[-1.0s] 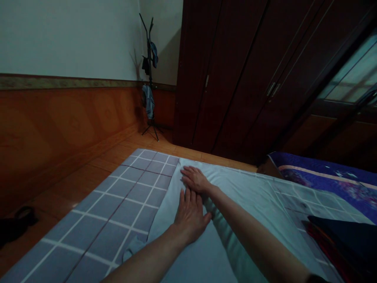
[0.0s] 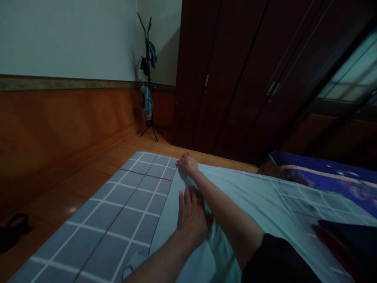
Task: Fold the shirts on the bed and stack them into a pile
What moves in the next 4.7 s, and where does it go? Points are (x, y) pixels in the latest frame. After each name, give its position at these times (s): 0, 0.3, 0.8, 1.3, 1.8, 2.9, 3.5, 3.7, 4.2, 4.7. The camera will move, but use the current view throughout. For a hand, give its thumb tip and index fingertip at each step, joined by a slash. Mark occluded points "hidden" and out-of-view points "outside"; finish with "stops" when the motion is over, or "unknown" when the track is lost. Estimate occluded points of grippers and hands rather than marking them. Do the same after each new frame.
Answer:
light blue T-shirt with black label: (221, 240) (221, 250) (226, 256) (224, 252) (226, 256) outside outside outside outside outside
left hand: (211, 212)/(201, 190) (215, 213)/(201, 192) (214, 214)/(200, 193) (212, 214)/(200, 193) (215, 216)/(203, 193) (211, 217)/(203, 196) outside unknown
right hand: (179, 162)/(181, 157) (201, 184)/(201, 176) (274, 187)/(279, 187) (271, 185)/(277, 186) (270, 183)/(276, 182) (261, 266)/(261, 234) outside outside unknown

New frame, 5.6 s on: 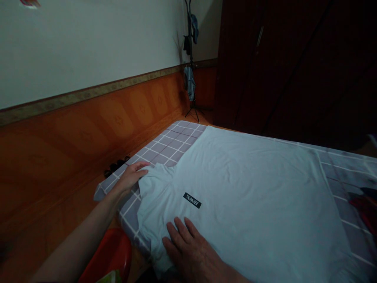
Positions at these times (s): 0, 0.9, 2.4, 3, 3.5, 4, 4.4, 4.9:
light blue T-shirt with black label: (236, 206) (238, 206) (239, 202) (235, 206) (227, 204) (230, 210) (226, 206) (231, 211)
left hand: (151, 170)/(150, 164) (163, 209)/(165, 211) (160, 217)/(159, 223) (181, 214)/(193, 187) (180, 210)/(193, 188) (188, 209)/(195, 185) (216, 259)/(232, 243) outside
right hand: (165, 282)/(163, 240) outside/(162, 240) (192, 180)/(192, 178) outside/(361, 280) outside outside outside outside

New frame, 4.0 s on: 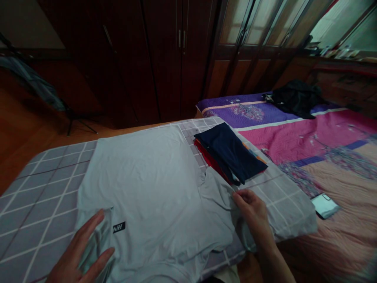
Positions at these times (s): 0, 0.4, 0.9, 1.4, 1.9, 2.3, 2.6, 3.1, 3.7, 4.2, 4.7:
light blue T-shirt with black label: (147, 200) (146, 199) (147, 201) (147, 192) (146, 199) (149, 196) (150, 200) (144, 199) (140, 208) stops
left hand: (107, 244)/(102, 214) (147, 248)/(154, 223) (168, 280)/(177, 256) (167, 202)/(170, 190) (186, 193)/(191, 178) (202, 200)/(202, 178) (205, 215)/(206, 187) (134, 278)/(141, 229) outside outside outside
right hand: (232, 191)/(234, 194) (233, 203)/(235, 204) (227, 199)/(228, 198) (209, 235)/(197, 218) (221, 245)/(212, 240) (221, 247)/(213, 245) (220, 253)/(213, 246) (221, 265)/(208, 250) (216, 261)/(201, 255) (214, 251)/(193, 242) (206, 237)/(193, 238)

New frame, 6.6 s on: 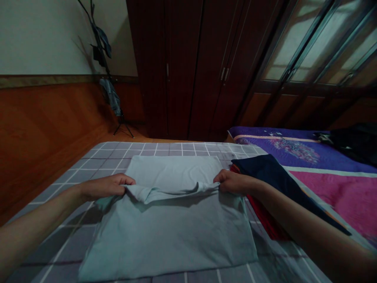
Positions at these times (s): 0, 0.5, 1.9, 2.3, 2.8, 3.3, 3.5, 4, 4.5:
light blue T-shirt with black label: (174, 220) (175, 194) (172, 192) (172, 190) (171, 191) (171, 193) (171, 191) (170, 191) (173, 191)
left hand: (130, 190)/(133, 192) (148, 160)/(150, 160) (144, 155)/(144, 154) (143, 158)/(143, 158) (167, 181)/(169, 171) (167, 181)/(169, 170) (166, 181)/(169, 170) (165, 176)/(163, 163) (164, 177)/(162, 164)
right hand: (226, 192)/(220, 197) (206, 164)/(205, 164) (177, 214)/(175, 192) (195, 191)/(198, 177) (187, 164)/(186, 159) (173, 157)/(176, 156) (169, 156)/(172, 155) (169, 152)/(174, 147) (197, 162)/(202, 155)

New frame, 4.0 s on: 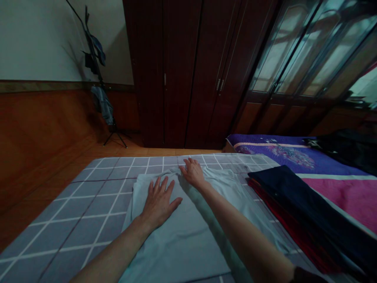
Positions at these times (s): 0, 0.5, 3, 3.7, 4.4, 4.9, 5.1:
light blue T-shirt with black label: (188, 219) (191, 216) (198, 225) (193, 219) (200, 223) (203, 218) (202, 219)
left hand: (181, 199)/(175, 183) (179, 200)/(173, 183) (124, 270)/(120, 253) unknown
right hand: (181, 168)/(185, 162) (212, 178)/(216, 170) (280, 247)/(294, 258) (279, 242)/(285, 249) (234, 251)/(234, 251) (202, 241)/(196, 216) (202, 241)/(196, 215)

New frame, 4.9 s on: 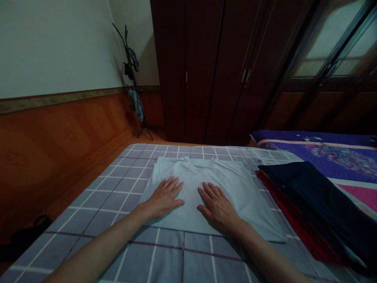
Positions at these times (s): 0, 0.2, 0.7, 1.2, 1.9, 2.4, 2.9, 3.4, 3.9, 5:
left hand: (184, 203)/(186, 185) (178, 192)/(178, 176) (160, 162)/(159, 162) (163, 160)/(162, 162) (163, 164)/(159, 165) (163, 165)/(164, 161) (165, 166)/(164, 160) (162, 169)/(164, 158) (164, 167)/(169, 159) (183, 176)/(183, 165)

